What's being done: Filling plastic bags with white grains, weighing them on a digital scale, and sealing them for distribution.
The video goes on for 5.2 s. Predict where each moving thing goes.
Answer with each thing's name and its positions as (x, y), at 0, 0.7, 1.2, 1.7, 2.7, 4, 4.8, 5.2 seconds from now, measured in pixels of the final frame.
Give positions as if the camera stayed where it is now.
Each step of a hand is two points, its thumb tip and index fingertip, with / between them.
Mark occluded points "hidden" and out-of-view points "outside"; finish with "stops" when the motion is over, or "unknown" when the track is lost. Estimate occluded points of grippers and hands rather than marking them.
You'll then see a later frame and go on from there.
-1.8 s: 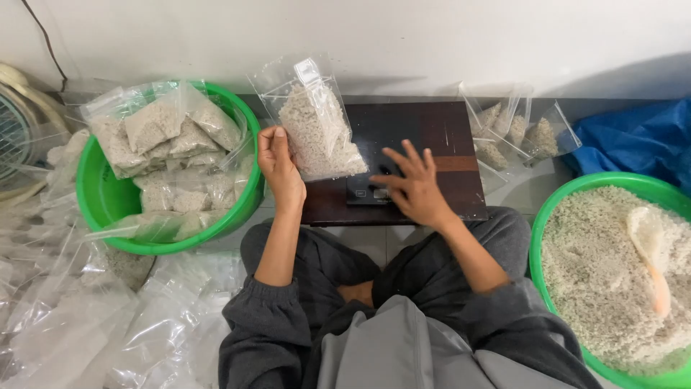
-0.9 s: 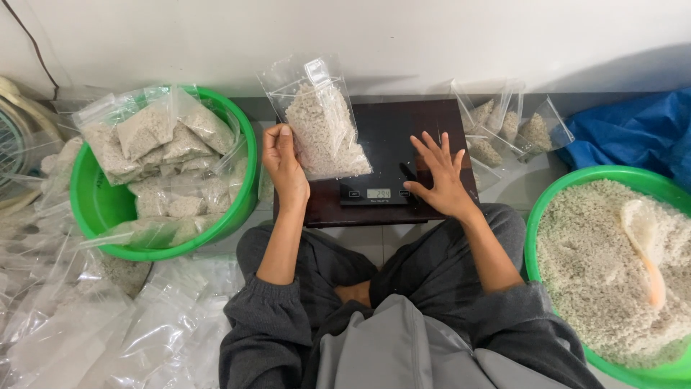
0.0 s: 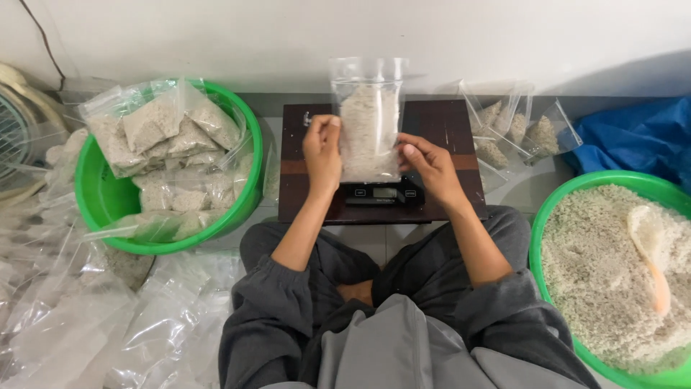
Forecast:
clear zip bag of white grains: (369, 126) (382, 143) (368, 114) (362, 114) (371, 120) (344, 110) (379, 132) (386, 141)
left hand: (334, 120)/(339, 123) (356, 129)/(359, 132) (331, 110)/(337, 111) (323, 111)/(329, 115) (335, 116)/(340, 119) (303, 111)/(307, 115) (345, 123)/(350, 125) (357, 127)/(361, 130)
right hand: (407, 146)/(398, 135) (407, 150)/(407, 143) (411, 138)/(401, 130) (373, 172)/(384, 147) (416, 133)/(409, 119) (380, 179)/(358, 191) (412, 140)/(408, 128) (414, 144)/(409, 137)

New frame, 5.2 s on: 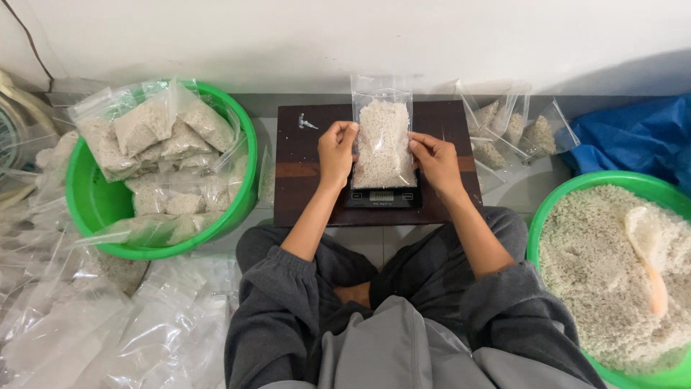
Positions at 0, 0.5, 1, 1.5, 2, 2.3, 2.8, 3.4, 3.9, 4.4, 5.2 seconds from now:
clear zip bag of white grains: (383, 139) (383, 131) (383, 128) (386, 125) (375, 117) (356, 107) stops
left hand: (354, 126)/(358, 129) (351, 118)/(357, 121) (352, 117)/(356, 120) (355, 117)/(357, 112) (341, 114)/(344, 108) (323, 108)/(325, 104) stops
right hand: (412, 143)/(407, 136) (415, 134)/(411, 126) (415, 133)/(410, 125) (416, 131)/(411, 123) (414, 138)/(404, 128) (394, 186)/(372, 185) (379, 195)/(360, 191) (378, 179)/(361, 193) (404, 168)/(387, 177) (397, 177)/(371, 184) (400, 167)/(374, 180)

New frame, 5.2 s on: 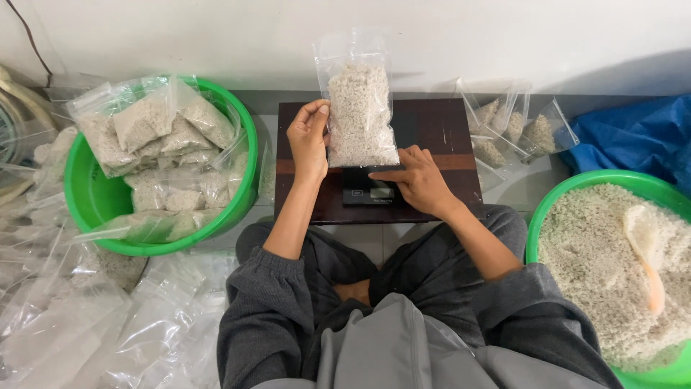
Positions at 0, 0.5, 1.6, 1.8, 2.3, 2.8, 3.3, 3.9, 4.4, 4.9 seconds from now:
clear zip bag of white grains: (358, 109) (363, 117) (313, 109) (313, 108) (325, 112) (335, 112) (336, 112) (336, 112) (341, 113) (377, 129)
left hand: (325, 109)/(327, 105) (329, 117)/(330, 112) (279, 113)/(277, 108) (278, 113)/(277, 109) (291, 115)/(291, 111) (300, 115)/(302, 111) (303, 115)/(305, 111) (300, 115)/(302, 111) (306, 115)/(308, 110) (347, 123)/(348, 118)
right hand: (402, 167)/(376, 179) (420, 161)/(397, 149) (391, 178)/(364, 191) (383, 177)/(360, 191) (411, 160)/(382, 166) (416, 159)/(389, 164) (392, 174)/(362, 187) (390, 174)/(363, 186) (413, 159)/(388, 164) (409, 145)/(404, 126)

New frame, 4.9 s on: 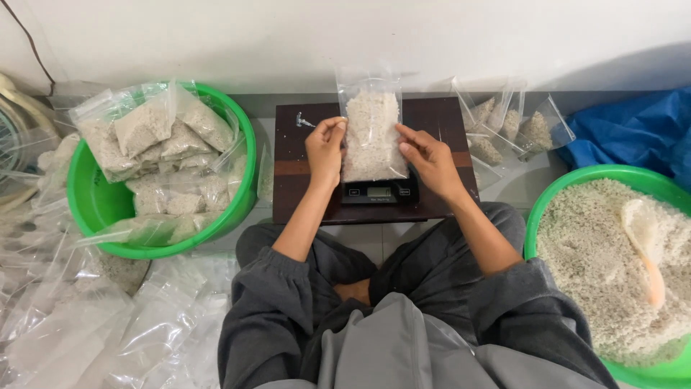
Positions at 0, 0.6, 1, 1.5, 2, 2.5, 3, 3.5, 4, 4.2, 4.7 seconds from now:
clear zip bag of white grains: (371, 131) (384, 140) (383, 143) (383, 142) (383, 142) (383, 142) (383, 142) (383, 142) (382, 136) (383, 140) (365, 146)
left hand: (341, 126)/(342, 120) (358, 134)/(361, 130) (355, 136)/(357, 132) (316, 137)/(314, 125) (318, 140)/(317, 126) (320, 139)/(318, 125) (319, 139)/(317, 125) (349, 128)/(341, 115) (354, 127)/(352, 115) (360, 112)/(359, 113) (379, 142)/(355, 102)
right hand: (403, 146)/(398, 127) (413, 154)/(409, 137) (412, 155)/(406, 139) (429, 149)/(424, 135) (437, 142)/(433, 127) (437, 141)/(433, 127) (434, 142)/(429, 129) (416, 128)/(417, 111) (409, 131)/(420, 105) (410, 135)/(417, 111) (394, 138)/(392, 117)

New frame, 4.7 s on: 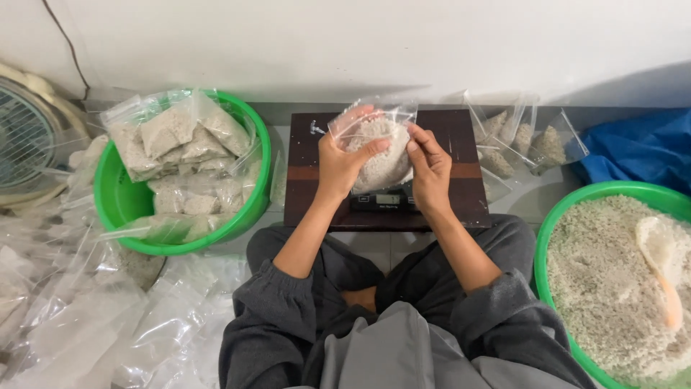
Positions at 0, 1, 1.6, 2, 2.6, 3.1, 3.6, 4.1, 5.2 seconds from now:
clear zip bag of white grains: (379, 149) (298, 184) (257, 211) (229, 221) (227, 231) (192, 251) (177, 251) (180, 254) (181, 264)
left hand: (393, 147)/(371, 107) (303, 170)/(296, 164) (255, 194)/(247, 188) (198, 215)/(218, 192) (227, 212)/(216, 210) (183, 227)/(173, 226) (151, 243)/(144, 241) (161, 244)/(155, 243) (162, 253)/(151, 253)
right hand: (408, 143)/(406, 123) (314, 153)/(314, 157) (271, 174)/(271, 179) (247, 197)/(241, 188) (231, 199)/(231, 198) (192, 218)/(188, 213) (184, 219)/(182, 214) (186, 236)/(183, 226) (193, 239)/(194, 232)

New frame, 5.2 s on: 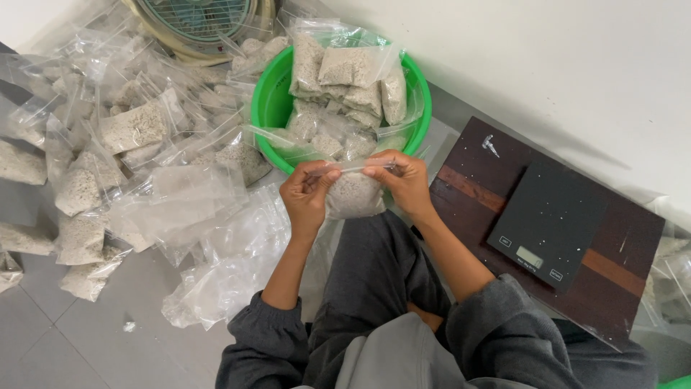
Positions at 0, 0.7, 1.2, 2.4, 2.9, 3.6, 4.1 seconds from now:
clear zip bag of white grains: (353, 189) (344, 180) (354, 179) (351, 181) (344, 177) (334, 166) (347, 170)
left hand: (337, 170)/(329, 165) (318, 165)/(321, 150) (348, 177)/(343, 165) (344, 166)/(344, 169) (331, 165)/(335, 161) (310, 155)/(312, 141) (347, 166)/(345, 146)
right hand: (365, 172)/(368, 167) (361, 159)/(361, 159) (363, 159)/(361, 158) (352, 168)/(350, 165) (349, 161)/(348, 159) (359, 153)/(358, 151) (351, 153)/(350, 150)

